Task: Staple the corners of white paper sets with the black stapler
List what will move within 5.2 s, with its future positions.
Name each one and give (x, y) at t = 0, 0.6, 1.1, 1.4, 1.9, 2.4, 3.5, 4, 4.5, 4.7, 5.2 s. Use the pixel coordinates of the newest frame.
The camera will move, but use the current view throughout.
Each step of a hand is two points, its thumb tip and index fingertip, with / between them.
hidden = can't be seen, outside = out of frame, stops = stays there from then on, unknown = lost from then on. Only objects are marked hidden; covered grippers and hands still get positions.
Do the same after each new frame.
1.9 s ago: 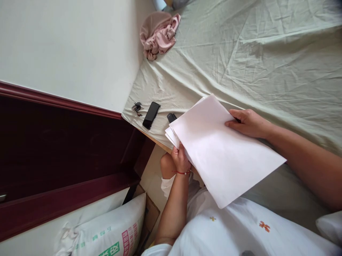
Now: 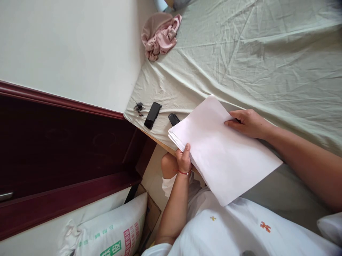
stack of white paper sheets: (223, 149) (221, 147) (222, 148) (221, 144) (224, 147) (224, 145) (223, 146) (223, 146) (222, 152) (219, 151) (187, 134)
left hand: (188, 143)/(190, 142) (189, 142)/(189, 141) (188, 143)/(189, 142) (190, 142)/(188, 138) (190, 142)/(187, 139) (192, 142)/(188, 139) (193, 143)/(189, 139) (193, 143)/(191, 140) (193, 143)/(190, 140) (192, 143)/(189, 140) (165, 140)/(169, 136)
right hand: (225, 123)/(238, 124) (224, 123)/(234, 120) (227, 120)/(239, 121) (227, 119)/(236, 120) (230, 119)/(240, 120) (230, 120)/(239, 120) (228, 116)/(242, 119) (227, 117)/(239, 120) (225, 122)/(220, 115) (224, 123)/(219, 112) (221, 131)/(217, 111)

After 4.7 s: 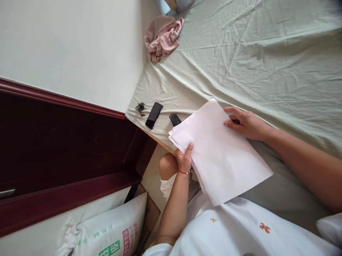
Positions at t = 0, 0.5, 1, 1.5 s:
stack of white paper sheets: (219, 151) (187, 134) (182, 125) (198, 118)
left hand: (192, 143)/(189, 140) (165, 140)/(169, 135) (159, 138)/(163, 128) (167, 144)/(159, 139)
right hand: (224, 124)/(219, 113) (221, 132)/(217, 111) (222, 134)/(214, 115) (236, 114)/(232, 106)

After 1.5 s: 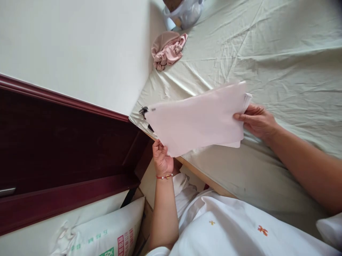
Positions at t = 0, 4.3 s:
stack of white paper sheets: (199, 121) (202, 131)
left hand: (169, 145)/(161, 140) (176, 145)/(180, 142)
right hand: (232, 118)/(229, 111) (223, 134)/(222, 130)

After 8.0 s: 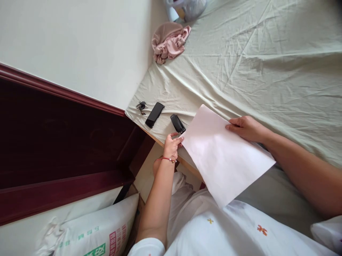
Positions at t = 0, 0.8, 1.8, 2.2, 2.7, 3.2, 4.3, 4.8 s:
stack of white paper sheets: (226, 153) (224, 146) (224, 145) (225, 145) (224, 144) (220, 130) (214, 144) (209, 137)
left hand: (186, 136)/(177, 134) (182, 134)/(172, 130) (180, 132)/(180, 125) (178, 138)/(181, 126) (181, 139)/(180, 124) (182, 141)/(187, 138) (195, 146)/(195, 142) (197, 146)/(195, 144)
right hand: (224, 127)/(235, 131) (225, 124)/(237, 129) (226, 124)/(239, 127) (227, 124)/(237, 129) (228, 122)/(239, 127) (231, 115)/(236, 123) (223, 133)/(220, 129) (225, 137)/(219, 123)

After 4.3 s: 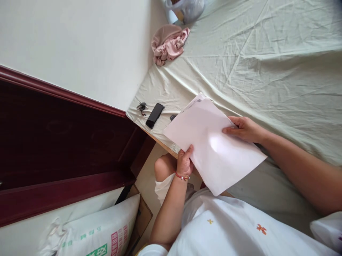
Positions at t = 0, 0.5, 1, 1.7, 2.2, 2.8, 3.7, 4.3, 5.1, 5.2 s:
stack of white paper sheets: (213, 144) (207, 136) (202, 135) (215, 140) (220, 141) (221, 140) (222, 143) (223, 143) (222, 143) (219, 143)
right hand: (221, 132)/(219, 129) (223, 136)/(218, 122) (222, 136)/(231, 136) (222, 123)/(226, 115) (224, 122)/(226, 105) (230, 114)/(234, 116) (232, 111)/(238, 116) (233, 111)/(238, 116) (227, 116)/(236, 121) (226, 118)/(231, 121)

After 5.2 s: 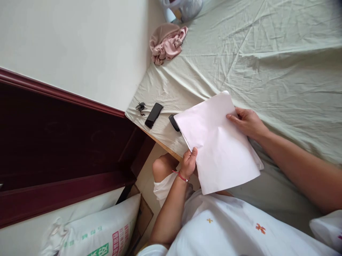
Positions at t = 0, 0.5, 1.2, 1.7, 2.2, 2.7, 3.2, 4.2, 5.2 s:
stack of white paper sheets: (217, 142) (220, 142) (221, 142) (220, 141) (203, 129) (207, 132) (214, 147) (219, 156) (218, 152)
left hand: (196, 147)/(202, 149) (195, 143)/(200, 142) (195, 143)/(198, 143) (193, 144)/(200, 145) (184, 145)/(188, 149) (188, 145)/(191, 150) (191, 155)/(195, 165) (186, 141)/(186, 131) (182, 133)/(184, 132)
right hand: (225, 117)/(229, 121) (225, 114)/(229, 119) (228, 115)/(237, 121) (228, 116)/(237, 121) unknown

